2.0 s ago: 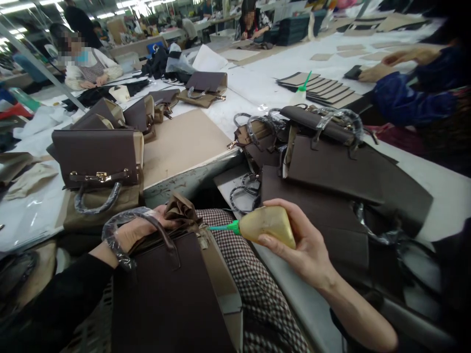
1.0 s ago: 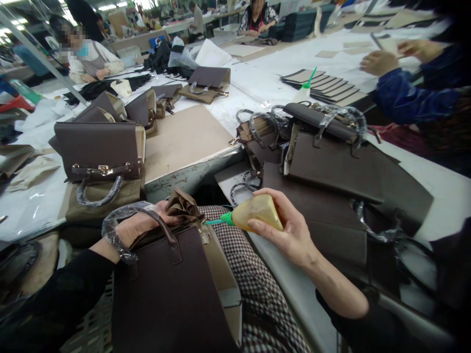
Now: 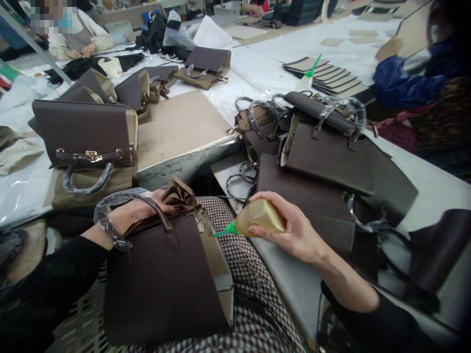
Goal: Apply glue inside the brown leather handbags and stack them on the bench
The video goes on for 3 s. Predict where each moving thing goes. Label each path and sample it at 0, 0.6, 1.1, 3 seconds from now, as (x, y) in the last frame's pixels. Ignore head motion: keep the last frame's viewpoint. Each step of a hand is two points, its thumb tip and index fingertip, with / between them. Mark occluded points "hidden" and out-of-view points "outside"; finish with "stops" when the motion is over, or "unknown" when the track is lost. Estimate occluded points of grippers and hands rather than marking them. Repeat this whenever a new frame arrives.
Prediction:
glue bottle with green nozzle: (258, 219) (263, 243) (271, 235) (284, 235)
brown leather handbag: (166, 277) (167, 275) (165, 277) (159, 249)
left hand: (181, 211)/(182, 205) (182, 211)/(185, 205) (180, 213)/(183, 206) (160, 212)/(171, 201)
right hand: (248, 229)/(252, 204) (255, 257)/(253, 228) (265, 242)/(262, 220) (281, 236)/(277, 217)

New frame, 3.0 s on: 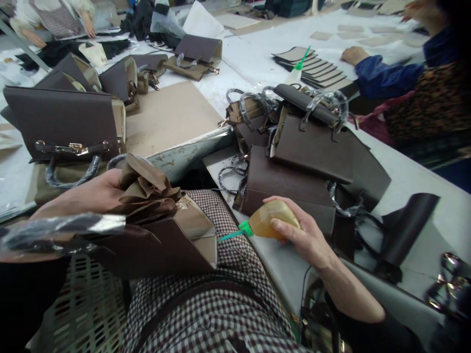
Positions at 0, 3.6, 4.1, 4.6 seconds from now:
glue bottle with green nozzle: (271, 220) (244, 271) (249, 244) (259, 241)
brown leather handbag: (151, 237) hidden (166, 262) (167, 259)
right hand: (268, 221)/(265, 204) (241, 264)/(236, 260) (244, 241)/(248, 234) (259, 232)/(252, 233)

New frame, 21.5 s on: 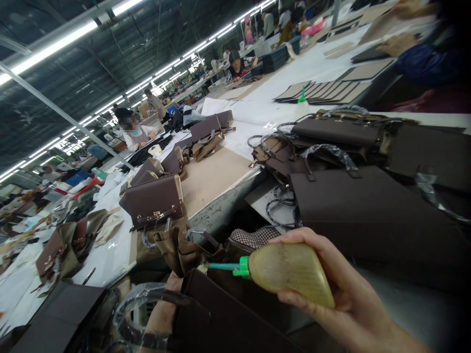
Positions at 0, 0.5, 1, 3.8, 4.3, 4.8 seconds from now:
glue bottle with green nozzle: (287, 273) (293, 250) (307, 197) (314, 223) (332, 231) (326, 228)
brown leather handbag: (221, 319) (232, 317) (244, 315) (244, 300) stops
right hand: (277, 280)/(280, 243) (290, 252)/(279, 237) (325, 179)/(285, 186) (310, 238)/(308, 205) (326, 238)/(329, 213) (324, 240)/(324, 209)

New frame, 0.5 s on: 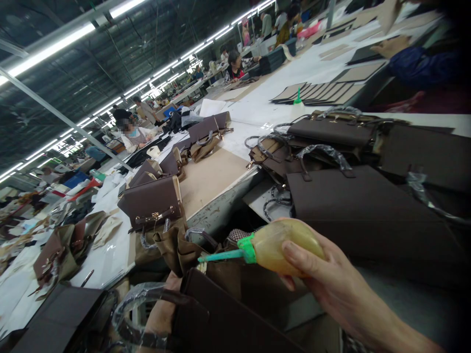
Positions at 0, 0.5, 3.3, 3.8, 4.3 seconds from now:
glue bottle with green nozzle: (286, 247) (292, 196) (307, 222) (324, 229) (319, 226)
brown leather handbag: (229, 314) (240, 312) (241, 298) stops
right hand: (283, 250)/(273, 236) (306, 179)/(273, 186) (304, 236)/(301, 204) (319, 236)/(322, 212) (317, 238)/(318, 208)

